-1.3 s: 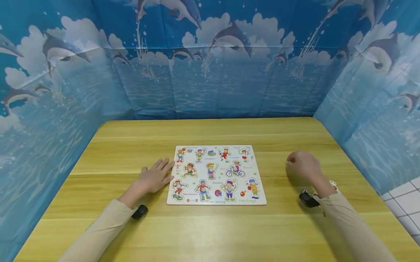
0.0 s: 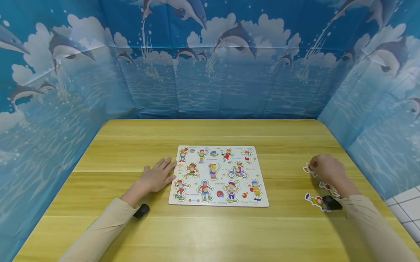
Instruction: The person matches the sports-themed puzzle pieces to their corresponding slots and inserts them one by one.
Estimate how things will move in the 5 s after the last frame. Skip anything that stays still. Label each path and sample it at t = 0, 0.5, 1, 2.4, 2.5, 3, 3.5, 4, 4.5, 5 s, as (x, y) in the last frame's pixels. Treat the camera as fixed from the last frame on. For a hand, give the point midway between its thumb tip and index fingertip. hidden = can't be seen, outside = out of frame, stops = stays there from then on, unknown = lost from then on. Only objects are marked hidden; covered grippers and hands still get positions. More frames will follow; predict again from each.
soccer player puzzle piece: (312, 168) (310, 170) (302, 170) (260, 161) (257, 160) (250, 158) (244, 156) (236, 157) (230, 156) (227, 155)
right hand: (319, 168) (315, 169) (307, 169) (269, 161) (267, 161) (260, 158) (254, 157) (246, 156) (239, 155) (236, 154)

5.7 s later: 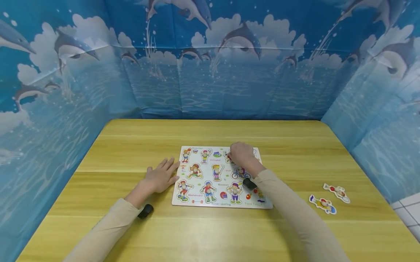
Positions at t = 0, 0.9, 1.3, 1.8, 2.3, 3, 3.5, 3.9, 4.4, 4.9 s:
right hand: (238, 156) (244, 155) (255, 157) (272, 161) (289, 164) (318, 172) (333, 181) (348, 190) (344, 195) (343, 194)

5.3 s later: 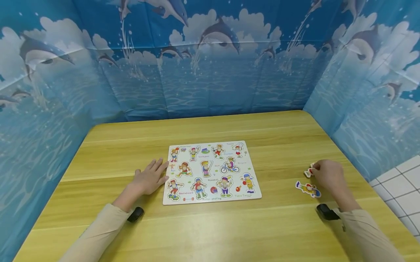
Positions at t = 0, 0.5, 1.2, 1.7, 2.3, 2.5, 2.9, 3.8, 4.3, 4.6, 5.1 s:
tennis player puzzle piece: (312, 170) (298, 164) (280, 159) (270, 155) (258, 151) (254, 149) (247, 149) (239, 149) stops
right hand: (318, 171) (305, 164) (287, 159) (278, 156) (265, 150) (261, 149) (253, 147) (244, 147) (242, 148) stops

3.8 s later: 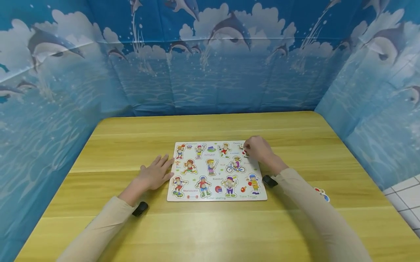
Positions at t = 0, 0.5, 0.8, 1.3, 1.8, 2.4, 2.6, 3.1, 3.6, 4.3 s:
right hand: (251, 147) (249, 149) (248, 149) (248, 149) (249, 148) (258, 148) (264, 150) (284, 157) (307, 174) (323, 192)

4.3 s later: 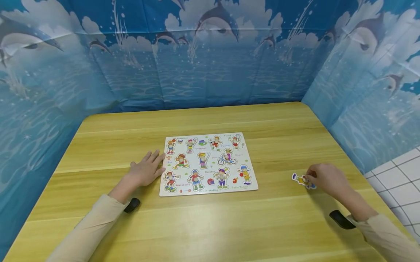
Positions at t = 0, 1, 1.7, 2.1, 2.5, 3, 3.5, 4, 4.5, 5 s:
blue-capped table tennis player puzzle piece: (304, 180) (303, 180) (291, 179) (283, 177) (274, 176) (265, 175) (254, 174) (246, 176) stops
right hand: (311, 180) (307, 181) (298, 177) (290, 175) (283, 174) (273, 173) (261, 172) (253, 174) (250, 174) (249, 175)

